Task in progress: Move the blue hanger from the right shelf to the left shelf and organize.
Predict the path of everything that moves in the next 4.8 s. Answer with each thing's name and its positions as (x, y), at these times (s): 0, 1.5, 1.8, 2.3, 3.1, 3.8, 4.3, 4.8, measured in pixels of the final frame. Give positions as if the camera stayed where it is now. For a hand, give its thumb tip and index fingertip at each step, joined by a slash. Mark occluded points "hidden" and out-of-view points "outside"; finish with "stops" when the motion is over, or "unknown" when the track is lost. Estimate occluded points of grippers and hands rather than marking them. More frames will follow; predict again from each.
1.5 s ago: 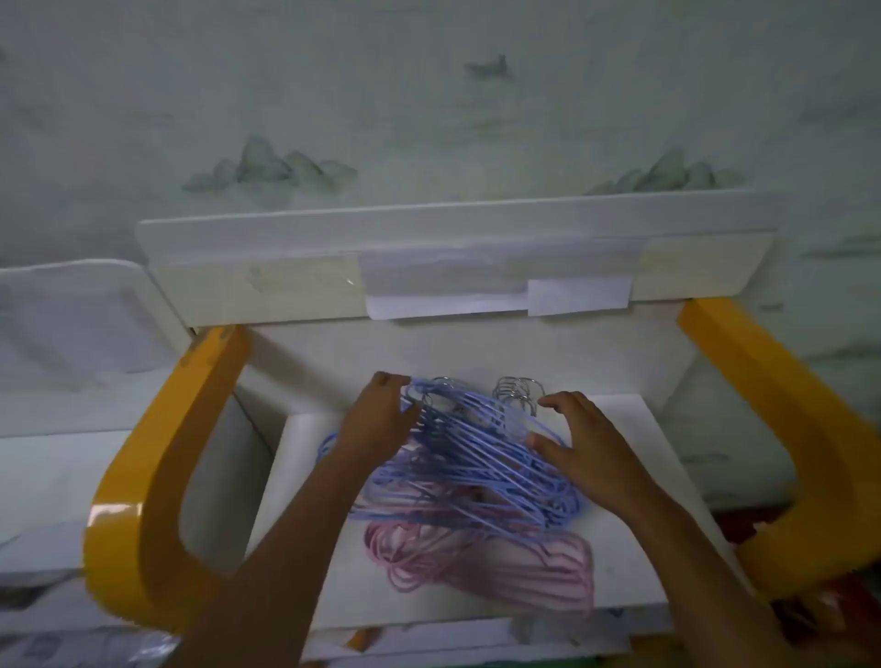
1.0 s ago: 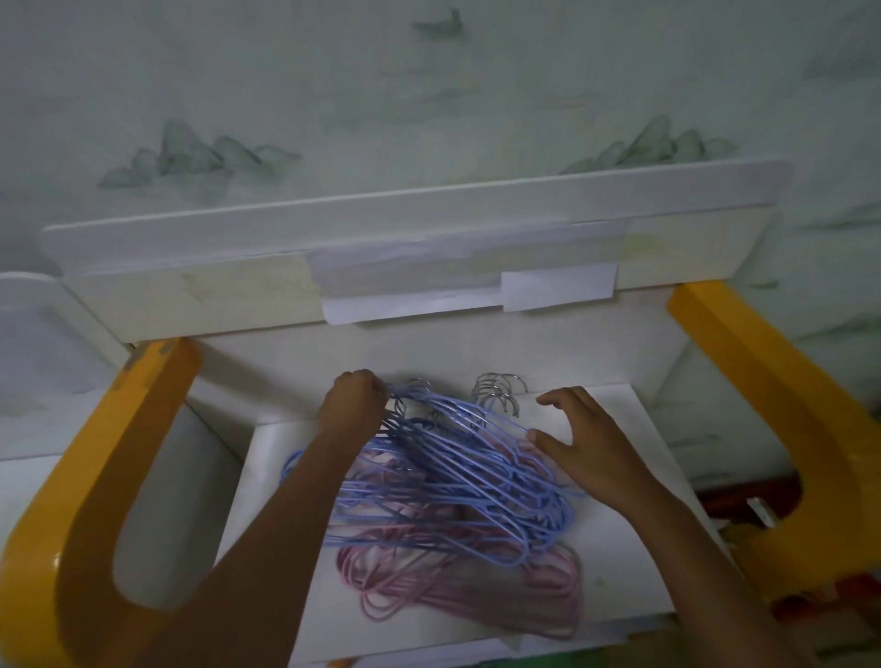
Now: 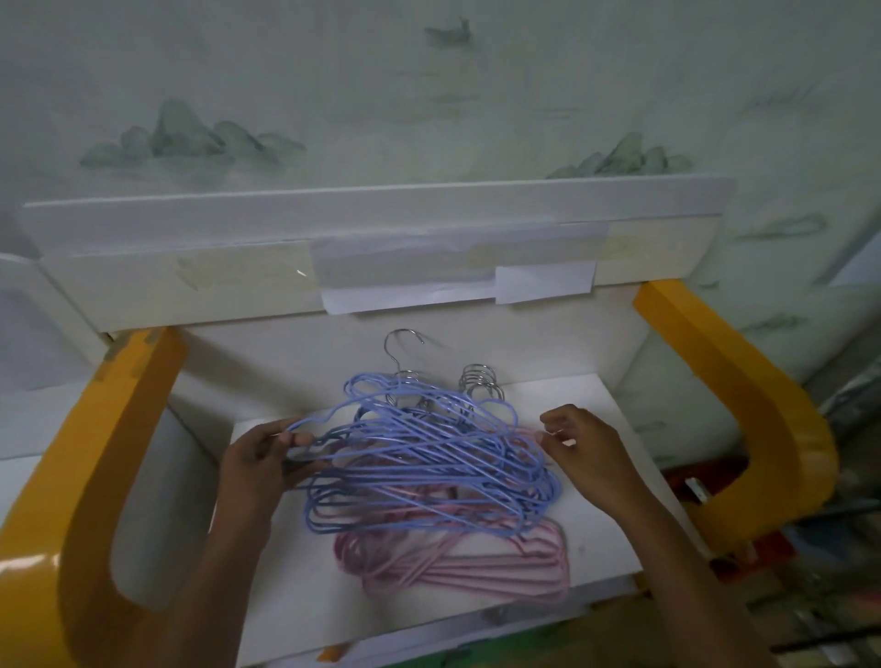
blue hanger: (402, 413) (389, 428) (421, 506) outside hidden hidden outside outside
blue hanger: hidden (498, 444) (545, 516) outside hidden outside outside outside
left hand: (288, 434)/(301, 425) (237, 474)/(254, 455) (229, 574)/(248, 548) outside unknown
right hand: (538, 437)/(541, 423) (603, 416)/(599, 424) (645, 465)/(636, 465) (520, 537)/(514, 535) outside outside outside outside

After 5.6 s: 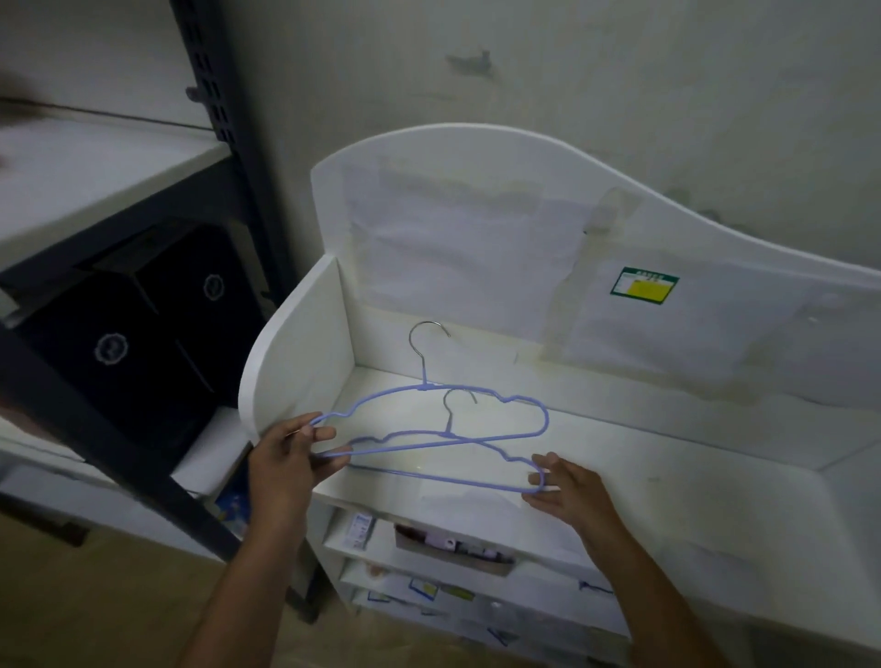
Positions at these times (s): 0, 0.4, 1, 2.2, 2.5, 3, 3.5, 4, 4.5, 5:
blue hanger: (429, 413) (446, 439) (449, 460) (447, 461) (447, 460) (452, 449) (452, 449) (452, 449) hidden hidden
left hand: (308, 426)/(322, 418) (335, 435)/(349, 430) (356, 438)/(374, 439) (343, 443)/(358, 435) (341, 442)/(358, 433) (463, 507)/(475, 486) outside outside outside outside
right hand: (548, 461)/(533, 464) (585, 448)/(570, 454) (569, 449)/(570, 436) (534, 472)/(537, 476) (531, 473)/(535, 475) (682, 582)/(687, 561) outside unknown

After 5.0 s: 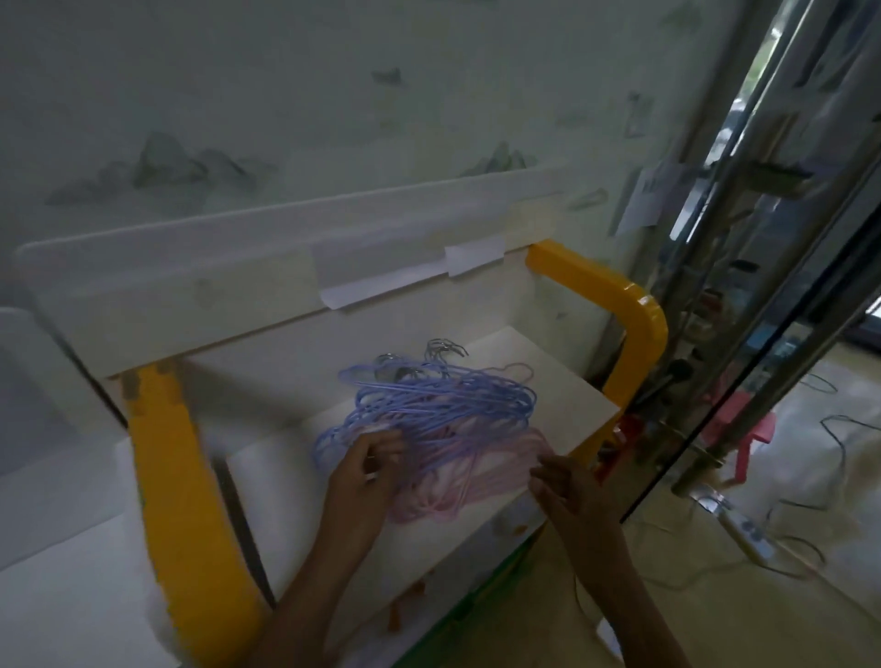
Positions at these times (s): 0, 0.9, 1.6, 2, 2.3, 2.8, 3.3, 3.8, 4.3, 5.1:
blue hanger: hidden (432, 367) (434, 377) (438, 381) (440, 379) (447, 374) (439, 368) (427, 352) (401, 365) (407, 361)
left hand: (391, 457)/(400, 442) (345, 372)/(334, 367) (342, 379)/(343, 373) (341, 380)/(342, 379) (336, 381)/(337, 378) (347, 378)/(354, 373) (335, 378)/(342, 369) (326, 377)/(332, 365) (300, 397)/(304, 383) (301, 400)/(305, 385)
right hand: (531, 484)/(536, 461) (496, 365)/(493, 360) (501, 363)/(499, 355) (505, 364)/(504, 357) (515, 366)/(514, 360) (522, 362)/(521, 355) (527, 370)/(524, 366) (522, 373)/(516, 367) (502, 388)/(504, 379) (530, 366)/(525, 369)

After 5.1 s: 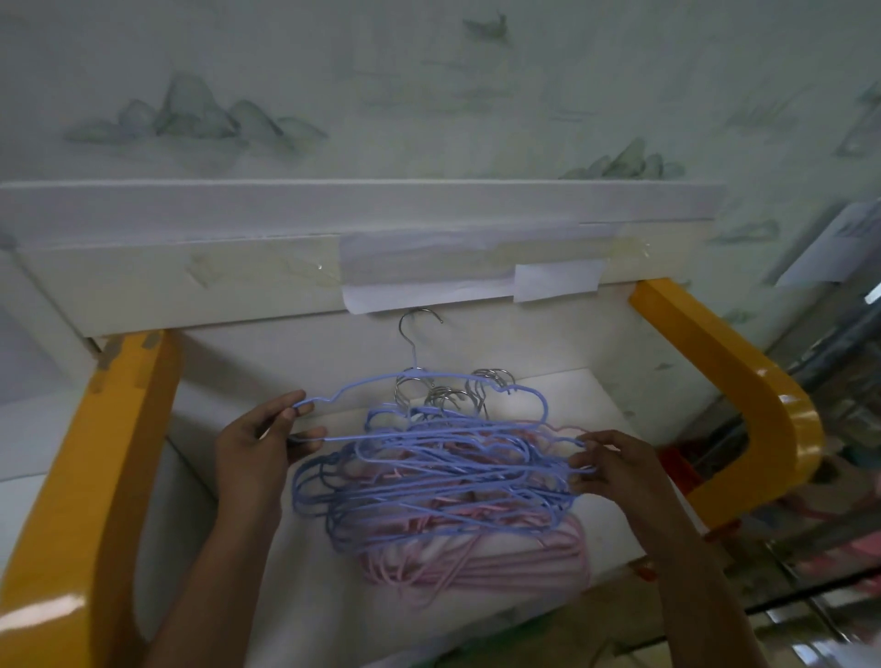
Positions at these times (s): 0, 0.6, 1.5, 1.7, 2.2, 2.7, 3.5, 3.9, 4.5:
blue hanger: (417, 404) (396, 405) (397, 408) (409, 427) (338, 592) outside hidden hidden hidden
blue hanger: (468, 448) (450, 435) (446, 433) (465, 454) (432, 576) outside hidden outside outside
left hand: (289, 412)/(300, 394) (258, 427)/(269, 407) (258, 438)/(269, 417) (260, 477)/(271, 451) outside unknown
right hand: (588, 446)/(580, 448) (553, 428)/(542, 432) (545, 403)/(535, 407) (569, 426)/(558, 428) (576, 500)/(561, 496) outside outside outside outside

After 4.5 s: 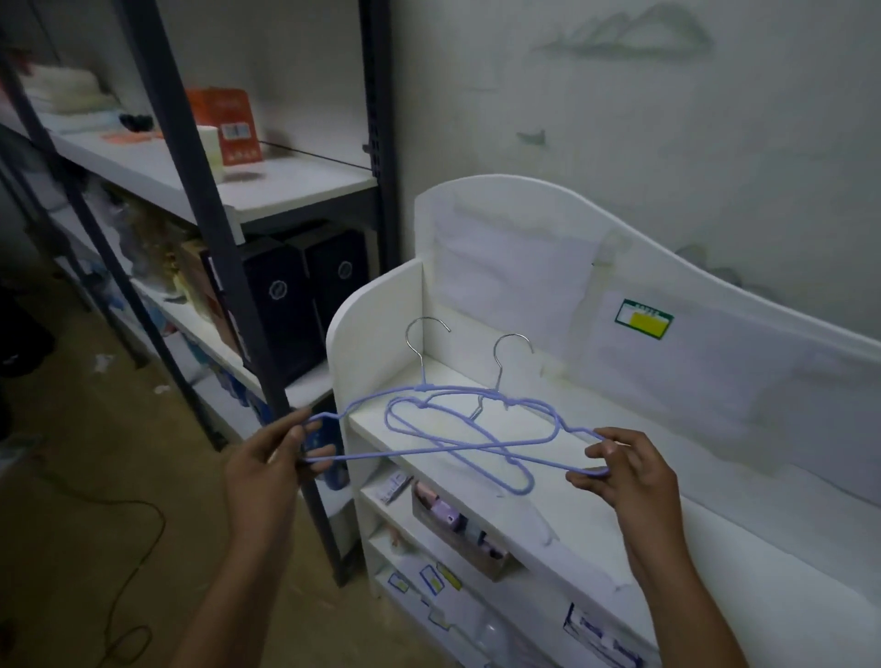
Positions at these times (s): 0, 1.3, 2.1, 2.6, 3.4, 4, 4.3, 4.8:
blue hanger: (427, 417) (451, 398) (459, 426) stops
blue hanger: (496, 424) (457, 430) stops
left hand: (293, 430)/(305, 411) (374, 369)/(386, 364) (398, 390)/(408, 388) (393, 399)/(405, 397) (405, 398)/(408, 397) (399, 399)/(408, 400) (401, 400)/(411, 398) (432, 391)/(438, 371)
right hand: (611, 444)/(597, 439) (543, 468)/(532, 469) (536, 479)/(541, 476) (529, 479)/(532, 484) (524, 477)/(524, 472) (528, 484)/(526, 477) (530, 477)/(527, 471) (552, 471)/(561, 460)

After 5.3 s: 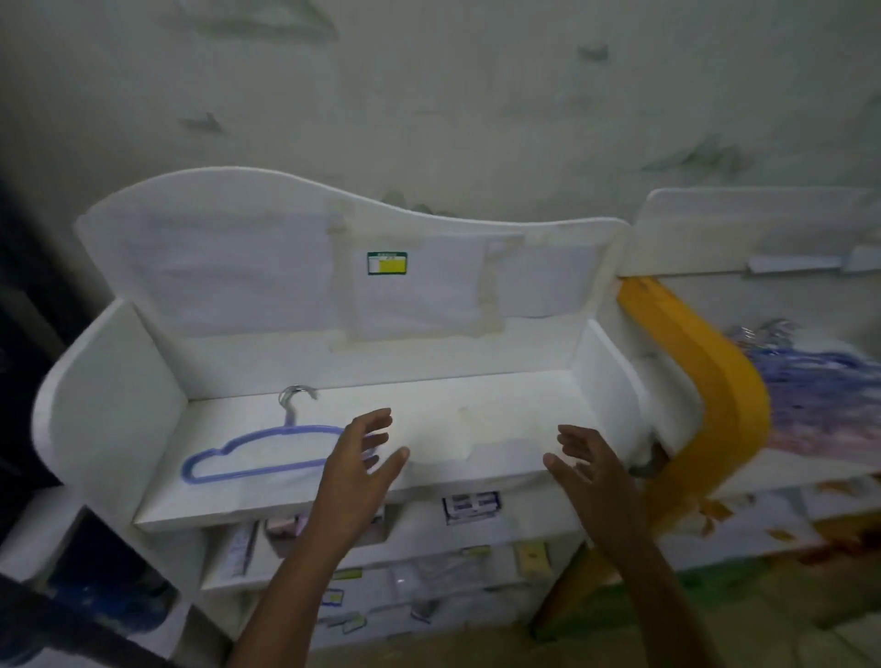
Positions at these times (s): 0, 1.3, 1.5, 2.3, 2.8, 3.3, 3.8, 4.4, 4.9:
blue hanger: hidden hidden hidden (833, 371) (842, 363) (830, 338) (814, 331) (823, 327) outside
blue hanger: hidden hidden hidden hidden hidden (816, 377) (786, 376) (808, 366) (860, 373)
left hand: (403, 450)/(390, 412) (860, 424)/(861, 400) (819, 402)/(829, 384) (744, 406)/(739, 393) (739, 385)/(737, 383) (729, 368)/(741, 366) (719, 365)/(728, 361) (725, 361)/(726, 357) (787, 382)/(782, 377)
right hand: (547, 457)/(558, 431) outside outside outside (875, 381)/(873, 360) outside (855, 372)/(856, 367) outside outside

